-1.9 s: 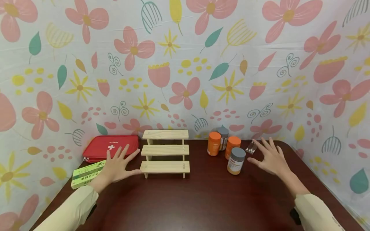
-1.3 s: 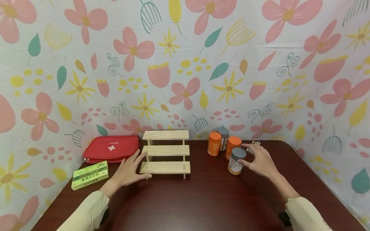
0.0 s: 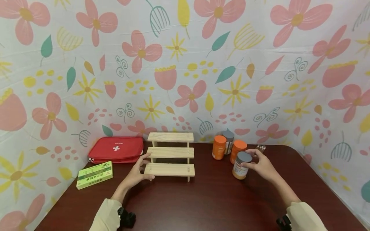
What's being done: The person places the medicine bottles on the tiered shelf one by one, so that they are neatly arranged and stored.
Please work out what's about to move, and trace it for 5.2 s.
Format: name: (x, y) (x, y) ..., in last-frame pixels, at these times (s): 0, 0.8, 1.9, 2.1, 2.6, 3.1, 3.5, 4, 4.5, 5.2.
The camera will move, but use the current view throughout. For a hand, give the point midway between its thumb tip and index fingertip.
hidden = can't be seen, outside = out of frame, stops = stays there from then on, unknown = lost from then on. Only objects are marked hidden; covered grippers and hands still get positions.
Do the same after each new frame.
white medicine bottle with grey cap: (242, 166) (243, 162) (224, 136) (220, 129) (209, 121) (189, 118) (173, 119) (162, 125) stops
right hand: (249, 157) (252, 152) (233, 124) (228, 116) (219, 110) (197, 106) (180, 110) (168, 116) (166, 118) (173, 119)

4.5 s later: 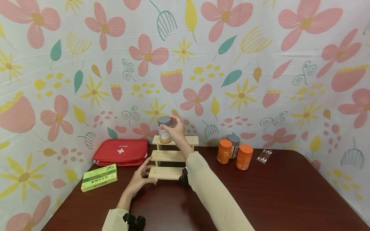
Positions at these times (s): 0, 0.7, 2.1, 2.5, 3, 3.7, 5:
right hand: (171, 120) (178, 122) (233, 136) (256, 138) (258, 143) (253, 149) (254, 144)

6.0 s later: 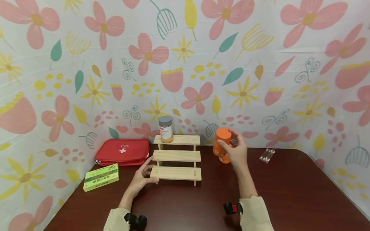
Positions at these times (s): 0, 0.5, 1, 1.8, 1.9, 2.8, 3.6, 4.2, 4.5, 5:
orange medicine bottle: (221, 142) (200, 133) (191, 130) (186, 129) stops
orange medicine bottle: (225, 158) (225, 158) (225, 158) (225, 158) (225, 158) (225, 158) (225, 158) (225, 158) (225, 158) (226, 150)
right hand: (230, 134) (207, 125) (199, 121) (193, 121) (193, 121) (204, 128) (223, 136) (238, 136) (237, 140) (233, 144)

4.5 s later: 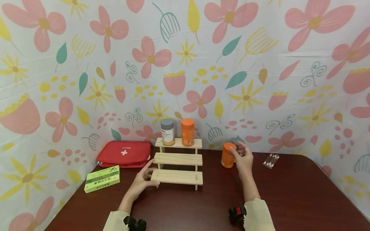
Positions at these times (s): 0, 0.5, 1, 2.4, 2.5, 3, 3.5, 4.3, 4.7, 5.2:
orange medicine bottle: (228, 155) (227, 155) (228, 155) (227, 157) (227, 157) (229, 156) (228, 155) (227, 150) (224, 147) (216, 146)
right hand: (240, 144) (235, 148) (236, 150) (235, 152) (235, 152) (237, 150) (237, 149) (237, 144) (234, 142) (226, 141)

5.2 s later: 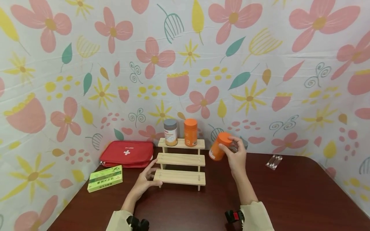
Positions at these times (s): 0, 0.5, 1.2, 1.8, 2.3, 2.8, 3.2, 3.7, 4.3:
orange medicine bottle: (220, 146) (202, 145) (177, 146) (170, 149) stops
right hand: (229, 142) (210, 140) (183, 141) (177, 143) (175, 141) (177, 141) (185, 145) (199, 144) (224, 139)

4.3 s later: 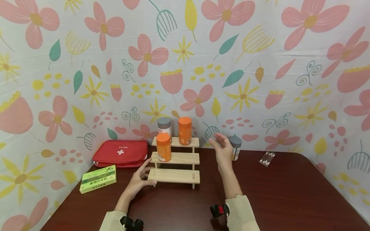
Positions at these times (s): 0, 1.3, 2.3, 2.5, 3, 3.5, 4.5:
white medicine bottle with grey cap: (235, 148) (235, 148) (232, 149) (232, 150) (234, 149) (236, 147) (227, 135)
right hand: (219, 137) (248, 140) (242, 142) (241, 143) (244, 144) (248, 140) (238, 128)

